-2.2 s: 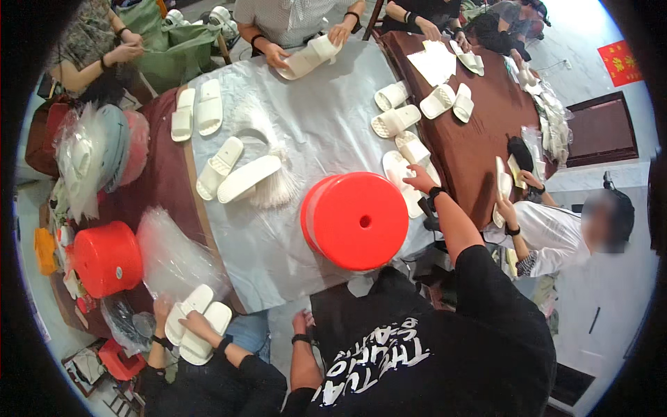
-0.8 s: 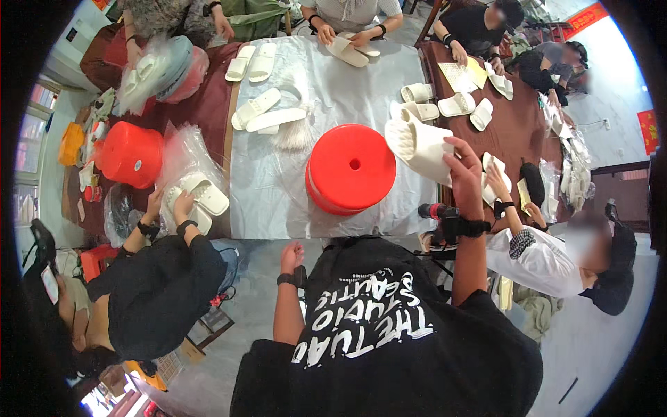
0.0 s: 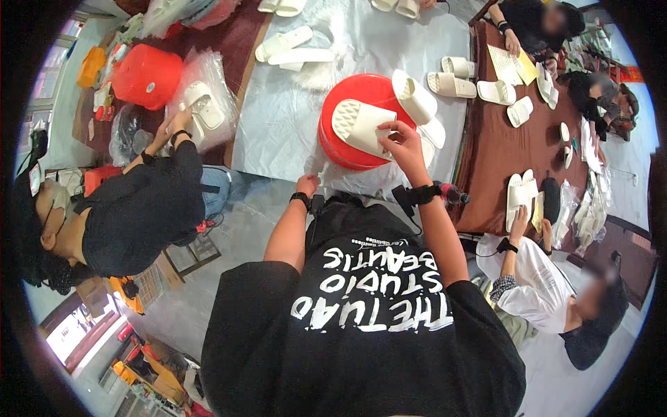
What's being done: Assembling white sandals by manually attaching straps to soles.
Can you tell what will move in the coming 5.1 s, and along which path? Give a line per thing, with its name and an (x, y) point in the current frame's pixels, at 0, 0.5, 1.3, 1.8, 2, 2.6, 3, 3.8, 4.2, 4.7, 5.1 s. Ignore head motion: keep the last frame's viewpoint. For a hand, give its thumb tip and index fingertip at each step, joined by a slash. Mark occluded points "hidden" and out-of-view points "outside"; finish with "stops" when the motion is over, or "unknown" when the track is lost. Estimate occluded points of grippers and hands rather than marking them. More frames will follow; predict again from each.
white slide sandal: (372, 128) (372, 131) (368, 131) (369, 130) (369, 130) (358, 128) (355, 128) (390, 131) (364, 134) stops
thin clear plastic tie: hidden hidden hidden (300, 150) (293, 135) (292, 107) (280, 103) (357, 137) (333, 126) (309, 130) (485, 113)
left hand: (318, 178)/(320, 179) (326, 175)/(320, 178) (305, 172)/(309, 175) (297, 146)/(295, 152) (286, 133)/(286, 137) (245, 126)/(250, 124) (256, 92)/(255, 93) (363, 138)/(362, 141) (329, 134)/(328, 129) (306, 130)/(305, 130) (301, 110)/(299, 107)
right hand: (381, 140)/(380, 129) (378, 140)/(378, 131) (372, 139)/(374, 132) (374, 139)/(377, 132) (373, 139)/(378, 132) (356, 137)/(362, 131) (357, 138)/(362, 132) (342, 149)/(333, 128) (349, 123)/(341, 121) (413, 87)/(401, 88) (469, 112)/(459, 109)

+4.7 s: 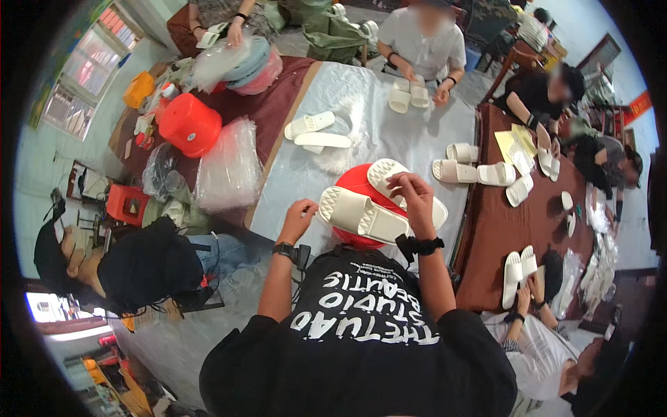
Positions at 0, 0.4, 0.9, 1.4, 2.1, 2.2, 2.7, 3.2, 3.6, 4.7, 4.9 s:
white slide sandal: (363, 215) (363, 215) (369, 219) (366, 220) (375, 223) stops
thin clear plastic tie: (317, 208) (472, 198) (374, 214) (372, 219) (381, 210) (380, 204) (368, 170) (409, 208) (389, 195) (381, 183) (380, 183)
left hand: (317, 208)/(316, 208) (314, 191)/(313, 188) (333, 197)/(333, 194) (334, 211)/(338, 201) (323, 185)/(325, 186) (328, 180)/(330, 182) (362, 172)/(367, 173) (370, 179)/(371, 182) (373, 186)/(373, 184) stops
right hand: (404, 179)/(394, 179) (456, 198)/(447, 196) (413, 241)/(415, 239) (397, 236)/(399, 236) (422, 221)/(412, 214) (432, 223)/(418, 200) (434, 241)/(432, 198) (422, 209)/(414, 214) (408, 207)/(409, 206) (397, 201)/(395, 195) (403, 203)/(401, 200)

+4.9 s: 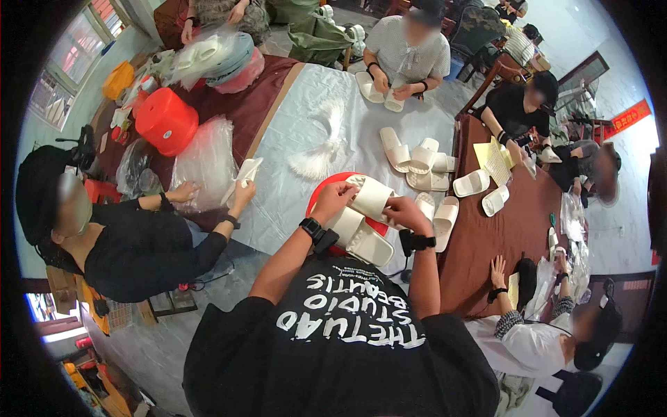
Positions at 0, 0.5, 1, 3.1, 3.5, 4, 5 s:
white slide sandal: (379, 201) (392, 209) (392, 206) (393, 208) (398, 210) (399, 209) (382, 203)
thin clear plastic tie: (361, 191) (351, 187) (349, 186) (348, 189) (356, 192) (355, 189) (348, 185)
right hand: (383, 212)/(380, 208) (354, 189)/(357, 184) (354, 190)/(358, 189) (353, 194)/(356, 189) (358, 195)/(363, 194) (359, 193)/(363, 191) (384, 183)/(383, 175)

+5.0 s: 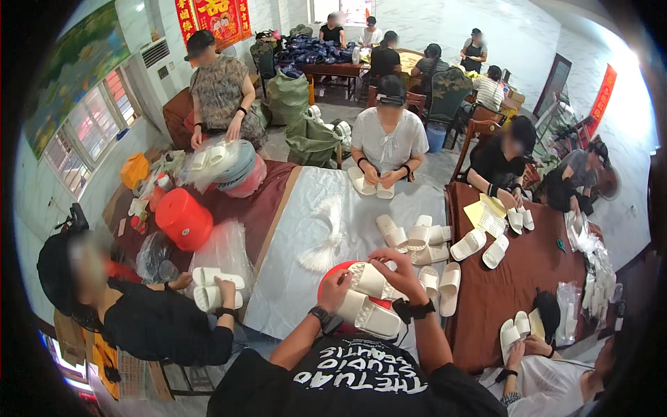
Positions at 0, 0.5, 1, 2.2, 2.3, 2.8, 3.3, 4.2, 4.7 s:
white slide sandal: (377, 280) (377, 280) (377, 280) (390, 287) stops
right hand: (373, 263)/(372, 256) (416, 403)/(394, 395) outside (352, 282)/(353, 280) stops

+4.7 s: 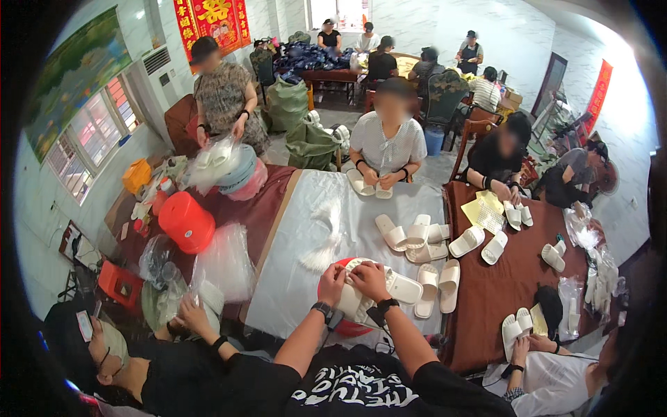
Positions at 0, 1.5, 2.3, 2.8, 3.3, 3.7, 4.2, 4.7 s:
white slide sandal: (354, 302) (315, 302) (278, 285) (280, 283) (277, 295) (288, 299) stops
white slide sandal: (391, 284) (312, 260) (285, 254) (267, 265) (283, 283) (284, 278) stops
white slide sandal: (426, 291) (426, 291) (426, 291) (426, 291) (426, 291) (426, 279) (424, 280) (422, 266)
left hand: (345, 269)/(344, 268) (278, 252)/(273, 224) (262, 245)/(259, 237) (265, 261)/(258, 258) (261, 264)/(262, 264) (331, 271)/(321, 263) (340, 281)/(329, 268) (339, 281)/(328, 267)
right hand: (351, 276)/(354, 274) (435, 289)/(429, 286) (440, 303)/(434, 301) (440, 310)/(435, 308) (440, 303)/(433, 303) (426, 282)/(429, 279) (424, 281)/(427, 277) (434, 269)/(434, 263)

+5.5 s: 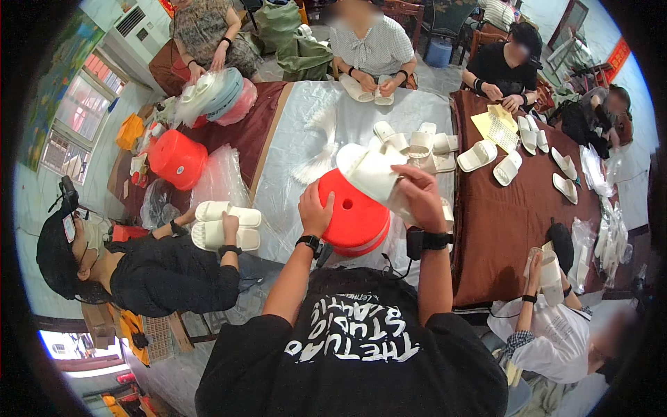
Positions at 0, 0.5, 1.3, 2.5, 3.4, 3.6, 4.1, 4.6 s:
white slide sandal: (375, 175) (349, 206) (355, 208) (350, 207) (347, 206) (346, 203) (347, 195) (354, 200)
white slide sandal: (401, 188) (384, 177) stops
left hand: (333, 195)/(318, 180) (287, 210)/(288, 208) (328, 261)/(322, 265) (315, 245)/(315, 246) (379, 262)/(380, 261) (384, 255)/(383, 254) (371, 215)/(372, 215) (298, 250)/(303, 258)
right hand: (406, 180)/(401, 165) (353, 213)/(347, 206) (360, 213)/(353, 207) (360, 212)/(352, 207) (359, 216)/(349, 206) (361, 224)/(349, 207) (357, 222)/(354, 213) (360, 217)/(361, 218)

